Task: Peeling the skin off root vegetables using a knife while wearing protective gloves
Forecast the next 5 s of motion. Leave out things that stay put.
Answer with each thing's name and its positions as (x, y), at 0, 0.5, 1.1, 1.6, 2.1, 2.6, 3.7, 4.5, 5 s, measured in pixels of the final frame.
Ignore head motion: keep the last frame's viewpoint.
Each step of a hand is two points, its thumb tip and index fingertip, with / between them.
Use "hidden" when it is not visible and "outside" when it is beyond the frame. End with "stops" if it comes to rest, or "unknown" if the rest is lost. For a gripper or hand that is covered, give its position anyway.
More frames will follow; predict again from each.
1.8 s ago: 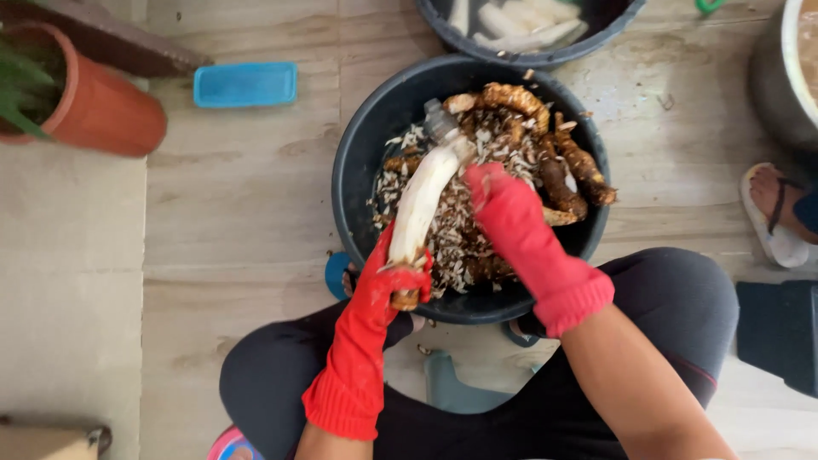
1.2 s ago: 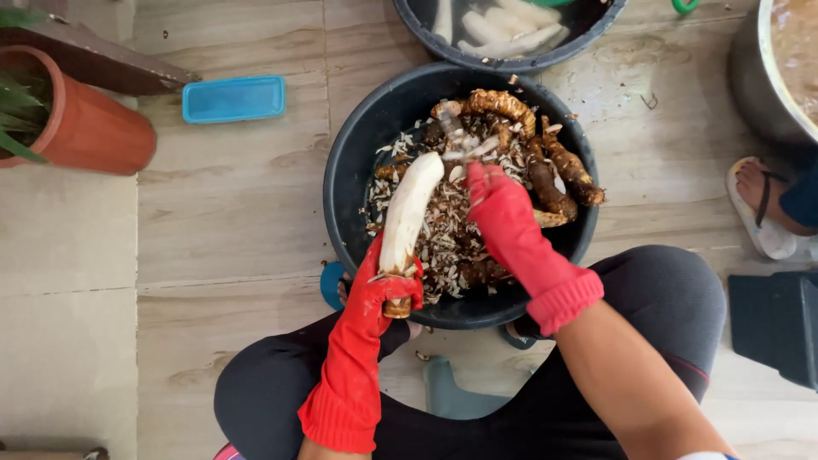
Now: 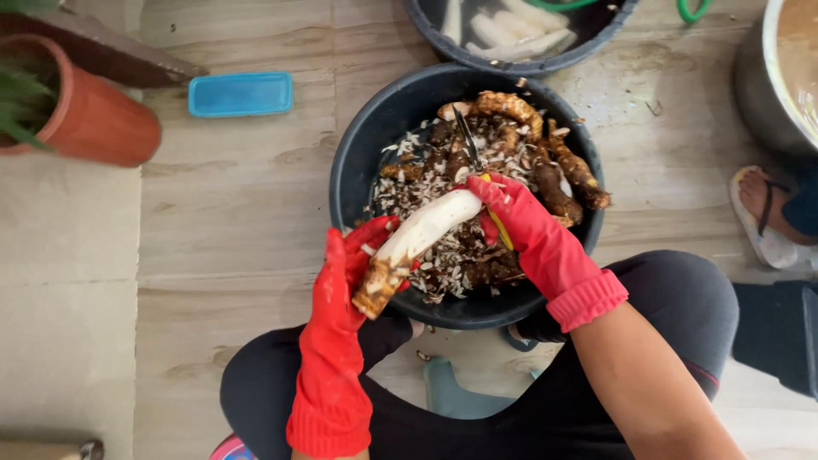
long white root vegetable: (412, 240) (391, 212) (396, 227) (407, 236) (411, 237) (405, 234) (425, 228) (411, 247) (410, 244)
yellow-handled peeler knife: (482, 174) (439, 229) (437, 205) (419, 223) (417, 236) (413, 237) (466, 191) (459, 173) (455, 176)
left hand: (330, 236)/(386, 221) (423, 243)/(406, 214) (423, 250)/(402, 228) (435, 270)/(409, 244) (431, 267)/(406, 237) (430, 256)/(388, 227) (451, 251)/(416, 218) (429, 262)/(406, 235) (428, 257)/(401, 230)
right hand: (470, 179)/(462, 187) (432, 223)/(421, 251) (446, 225)/(453, 211) (427, 241)/(437, 229) (424, 244)/(438, 237) (417, 245)/(433, 239) (470, 182)/(451, 208) (481, 181)/(474, 177) (491, 181)/(483, 182)

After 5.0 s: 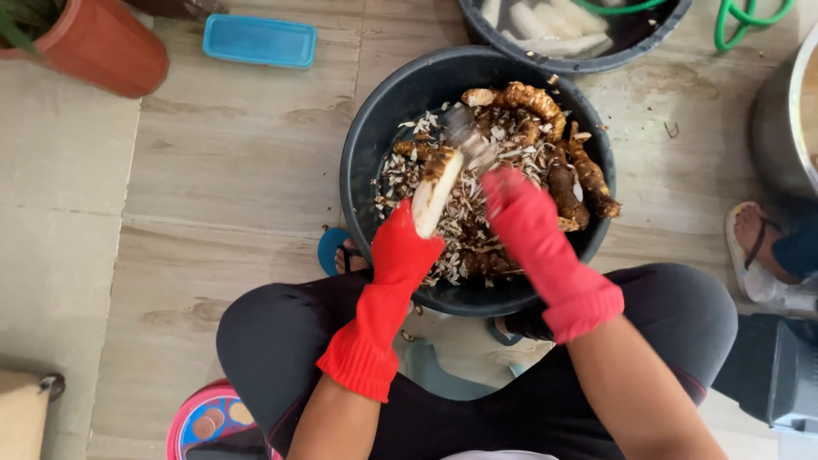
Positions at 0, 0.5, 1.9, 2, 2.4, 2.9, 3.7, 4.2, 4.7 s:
yellow-handled peeler knife: (481, 158) (479, 156) (490, 161) (453, 180) (465, 175) (445, 181) (491, 163) (489, 163) (482, 186)
left hand: (440, 236)/(416, 205) (441, 234)/(409, 200) (441, 229)/(407, 198) (444, 239)/(411, 198) (446, 226)/(418, 201) (438, 245)/(412, 212) (439, 242)/(403, 206) stops
right hand: (517, 169)/(508, 169) (464, 207)/(470, 191) (470, 195)/(479, 190) (464, 198)/(469, 197) (462, 192)/(460, 187) (459, 210)/(458, 206) (489, 179)/(498, 172) (495, 176)/(478, 188) (485, 197)/(492, 194)

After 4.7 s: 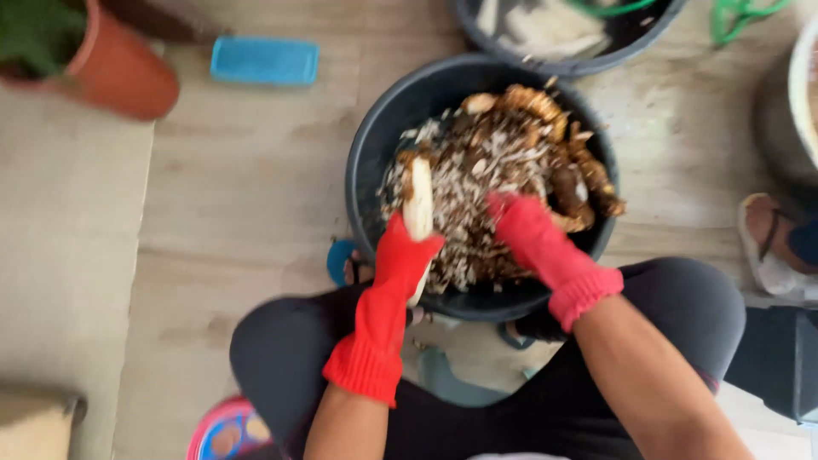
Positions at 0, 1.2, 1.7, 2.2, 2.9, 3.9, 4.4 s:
long white root vegetable: (419, 227) (434, 238) (442, 240) (428, 238) (423, 230) (440, 247) (433, 239)
yellow-handled peeler knife: (486, 190) (493, 162) (482, 198) (473, 208) (448, 208) (463, 190) (450, 206)
left hand: (442, 233)/(402, 211) (444, 250)/(421, 216) (447, 250)/(430, 221) (430, 246)/(415, 229) (440, 249)/(414, 216) (452, 279)/(449, 248) (454, 266)/(437, 239)
right hand: (489, 201)/(496, 198) (492, 180)/(503, 177) (482, 214)/(486, 198) (474, 210)/(476, 198) (455, 224)/(456, 205) (475, 216)/(477, 205) (454, 225)/(456, 215)

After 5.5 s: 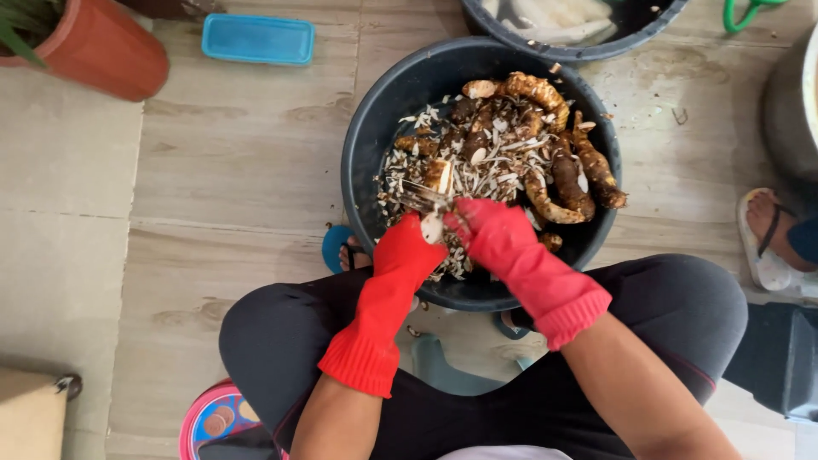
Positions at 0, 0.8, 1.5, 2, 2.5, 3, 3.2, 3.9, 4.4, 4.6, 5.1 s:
long white root vegetable: (431, 230) (440, 233) (426, 230) (436, 238) (439, 244) (435, 244) (423, 229) (432, 235) (420, 216) (408, 204) (404, 201)
yellow-handled peeler knife: (442, 204) (492, 159) (446, 204) (482, 156) (488, 151) (476, 157) (462, 180) (460, 170) (453, 193) (440, 207) (442, 218)
left hand: (445, 248)/(422, 225) (452, 253)/(429, 231) (462, 252)/(440, 232) (464, 266)/(448, 229) (462, 270)/(451, 227) (459, 270)/(445, 225) (450, 249)/(428, 213) (454, 254)/(440, 214) (451, 238)/(418, 182) (442, 233)/(403, 176) (428, 226)/(396, 172)
right hand: (445, 234)/(451, 213) (526, 169)/(515, 160) (452, 223)/(453, 206) (466, 208)/(471, 200) (472, 186)/(480, 183) (473, 183)/(484, 179) (464, 206)/(472, 197) (458, 196)/(464, 188) (461, 206)/(465, 192) (453, 222)/(454, 215) (458, 230)/(463, 220)

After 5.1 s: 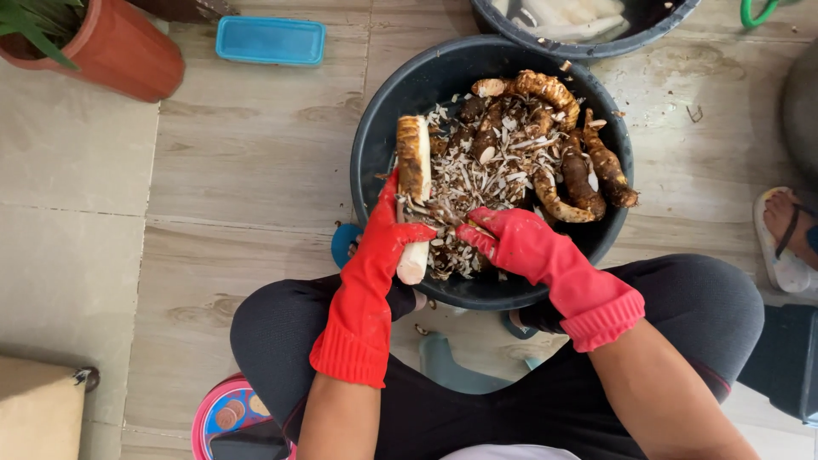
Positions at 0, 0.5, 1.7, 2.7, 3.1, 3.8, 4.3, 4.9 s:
long white root vegetable: (414, 201) (424, 206) (422, 208) (419, 208) (430, 219) (414, 206) (436, 224) (431, 217)
yellow-handled peeler knife: (451, 218) (454, 206) (452, 213) (451, 224) (466, 193) (441, 227) (467, 180) (460, 182)
left hand: (437, 226)/(407, 172) (451, 238)/(429, 188) (458, 241)/(426, 180) (436, 242)/(408, 191) (453, 243)/(424, 195) (429, 223)/(392, 195) (456, 250)/(427, 205) (455, 228)/(421, 196)
right hand: (467, 230)/(472, 221) (465, 220)/(474, 209) (462, 227)/(470, 216) (463, 233)/(470, 228) (468, 210)/(480, 203) (451, 237)/(459, 233) (497, 181)/(494, 179) (483, 190)/(493, 186)

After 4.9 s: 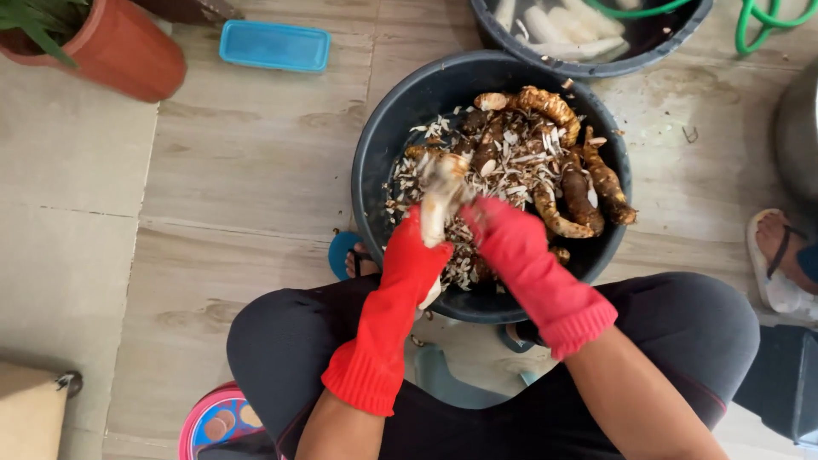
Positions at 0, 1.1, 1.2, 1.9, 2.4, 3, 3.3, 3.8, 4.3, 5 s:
long white root vegetable: (432, 230) (429, 230) (435, 233) (448, 245) (441, 243) (445, 243) (444, 240) (447, 244) (443, 237) (431, 231)
yellow-handled peeler knife: (460, 195) (492, 175) (455, 215) (509, 161) (507, 163) (513, 160) (495, 168) (516, 153) (489, 184) (506, 189)
left hand: (456, 242)/(421, 209) (454, 245)/(423, 199) (460, 248)/(439, 216) (470, 269)/(450, 225) (455, 263)/(432, 222) (464, 264)/(458, 231) (464, 267)/(455, 231) (464, 266)/(459, 228) (460, 261)/(452, 219) (435, 257)/(426, 218)
right hand: (483, 204)/(493, 200) (495, 204)/(509, 202) (483, 211)/(498, 209) (493, 188)/(505, 184) (494, 185)/(502, 190) (509, 187)/(519, 180) (485, 210)/(492, 199) (510, 178)/(519, 176) (488, 199)/(499, 191) (500, 198)/(506, 197)

